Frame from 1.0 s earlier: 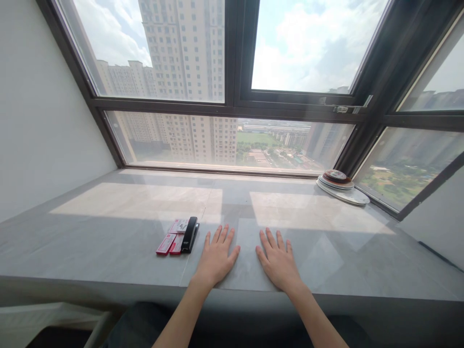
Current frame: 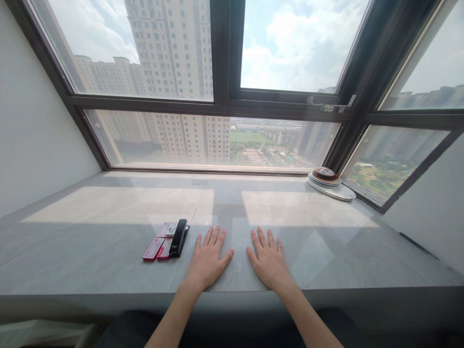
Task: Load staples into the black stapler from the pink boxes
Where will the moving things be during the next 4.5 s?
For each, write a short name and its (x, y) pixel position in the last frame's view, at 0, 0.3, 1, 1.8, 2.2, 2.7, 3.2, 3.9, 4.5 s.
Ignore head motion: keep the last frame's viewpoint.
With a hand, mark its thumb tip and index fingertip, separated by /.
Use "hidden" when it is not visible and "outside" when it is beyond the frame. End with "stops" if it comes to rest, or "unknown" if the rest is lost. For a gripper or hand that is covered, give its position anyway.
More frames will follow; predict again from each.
black stapler: (179, 238) (179, 238) (179, 238) (179, 238) (178, 237) (230, 241) (244, 239) stops
pink staple box: (165, 248) (165, 248) (165, 248) (165, 248) (165, 248) (165, 248) (165, 248) (235, 261) (232, 262)

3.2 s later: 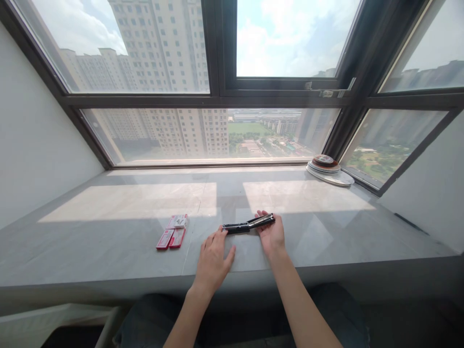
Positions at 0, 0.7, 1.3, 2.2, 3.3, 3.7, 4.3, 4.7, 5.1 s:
black stapler: (248, 226) (247, 226) (247, 226) (247, 226) (247, 234) (245, 235) (244, 236) (250, 235) (244, 234)
pink staple box: (177, 238) (242, 246) (238, 247) (249, 247) stops
left hand: (232, 246)/(230, 230) (238, 255)/(240, 236) (236, 253)/(236, 234) (238, 245)/(240, 242) (233, 247)/(231, 239) stops
right hand: (276, 213)/(263, 212) (248, 241)/(251, 250) (246, 246)/(244, 248) (256, 249)/(255, 243) (236, 237)/(234, 236) (234, 239)/(232, 238) (240, 237)/(243, 238) (254, 242)/(254, 244) (251, 225)/(251, 221)

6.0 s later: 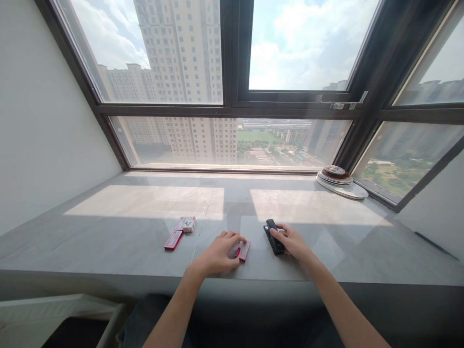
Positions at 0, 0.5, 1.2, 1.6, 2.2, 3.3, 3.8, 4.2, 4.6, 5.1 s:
black stapler: (274, 237) (253, 243) (253, 245) (253, 244) (253, 245) (255, 245) (253, 243) (253, 244) (260, 241) (327, 231)
pink staple box: (244, 251) (243, 250) (245, 257) (245, 257) (245, 257) (245, 257) (245, 257) (246, 261) hidden hidden
pink staple box: (173, 240) (173, 240) (203, 252) (241, 248) (245, 253) (245, 253) (245, 253) (245, 257) hidden hidden
pink staple box: (181, 224) (181, 224) (181, 224) (181, 224) (181, 225) (246, 246) (244, 246) (244, 247) (253, 246) (323, 237)
small white patterned box: (188, 224) (188, 224) (188, 224) (188, 224) (188, 224) (188, 224) (190, 223) (242, 232) (250, 231) (282, 227)
left hand: (237, 259)/(249, 246) (251, 265)/(247, 237) (209, 258)/(207, 241) (248, 262)/(243, 237) (179, 223)/(182, 219) (253, 260)/(248, 238) (192, 217)/(187, 216) (238, 228)/(240, 229) (250, 232)/(249, 231) (315, 222)/(308, 221)
right hand: (273, 230)/(272, 228) (254, 238)/(253, 234) (255, 239)/(256, 232) (255, 239)/(255, 234) (254, 239)/(254, 235) (255, 239)/(255, 236) (253, 259)/(261, 237) (248, 266)/(249, 240) (257, 263)/(256, 243) (327, 249)/(320, 240)

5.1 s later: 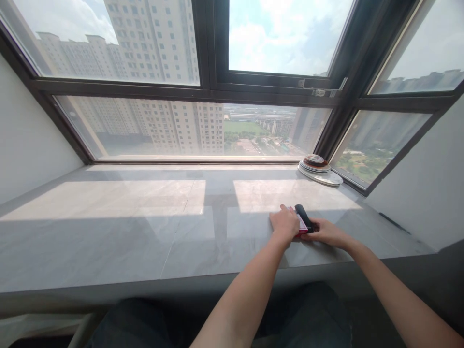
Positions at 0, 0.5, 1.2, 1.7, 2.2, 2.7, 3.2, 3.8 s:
small white patterned box: (263, 218) (295, 212) stops
right hand: (304, 237)/(299, 228) (302, 225)/(306, 208) (236, 238)/(243, 221) (236, 238)/(244, 220) unknown

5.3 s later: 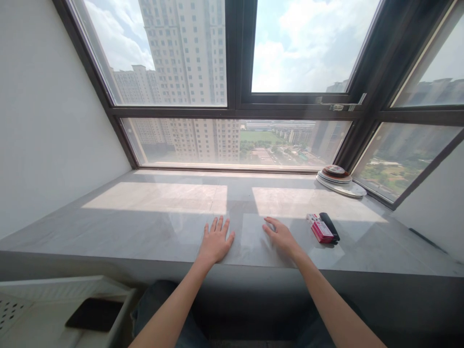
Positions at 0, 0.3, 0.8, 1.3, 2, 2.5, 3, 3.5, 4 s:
black stapler: (329, 226) (328, 217) (307, 224) (250, 223) (272, 231) (271, 232) (262, 226) (248, 224) (260, 227)
pink staple box: (323, 237) (322, 238) (299, 237) (269, 233) (230, 228) (230, 228) (238, 234) (249, 243) (249, 243)
pink staple box: (323, 234) (322, 234) (299, 233) (259, 226) (211, 217) stops
pink staple box: (323, 229) (322, 229) (300, 228) (232, 225) (209, 214) (205, 222) (200, 230) stops
small white patterned box: (312, 218) (313, 219) (293, 218) (233, 214) stops
right hand: (268, 225)/(268, 217) (319, 211)/(321, 210) (300, 217)/(301, 225) (248, 213)/(248, 218) (270, 221)/(269, 227) (268, 221)/(270, 224) (263, 225)/(261, 219) (249, 215)/(251, 215) (267, 233)/(267, 242)

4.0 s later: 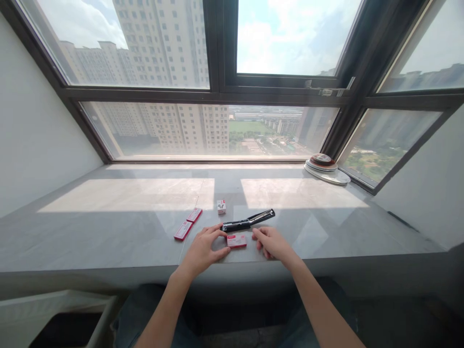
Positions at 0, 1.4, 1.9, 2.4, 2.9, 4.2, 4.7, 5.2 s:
black stapler: (248, 222) (245, 223) (245, 223) (241, 221) (231, 222) (239, 226) (191, 226) (184, 224)
pink staple box: (236, 242) (226, 241) (234, 241) (237, 239) (234, 242) hidden hidden hidden
small white patterned box: (221, 207) (221, 207) (221, 207) (221, 207) (221, 207) (220, 215) (182, 220) (178, 217)
left hand: (228, 248)/(228, 238) (221, 248)/(221, 238) (227, 235)/(224, 240) (235, 233)/(230, 232) (235, 243)/(231, 240) (224, 227)/(225, 214) (184, 230)/(189, 218) (173, 226)/(179, 216)
right hand: (255, 228)/(256, 237) (233, 238)/(232, 239) (251, 232)/(255, 238) (246, 212)/(248, 210) (229, 224)/(232, 218) (238, 218)/(238, 218) (190, 221)/(191, 220) (183, 224)/(182, 224)

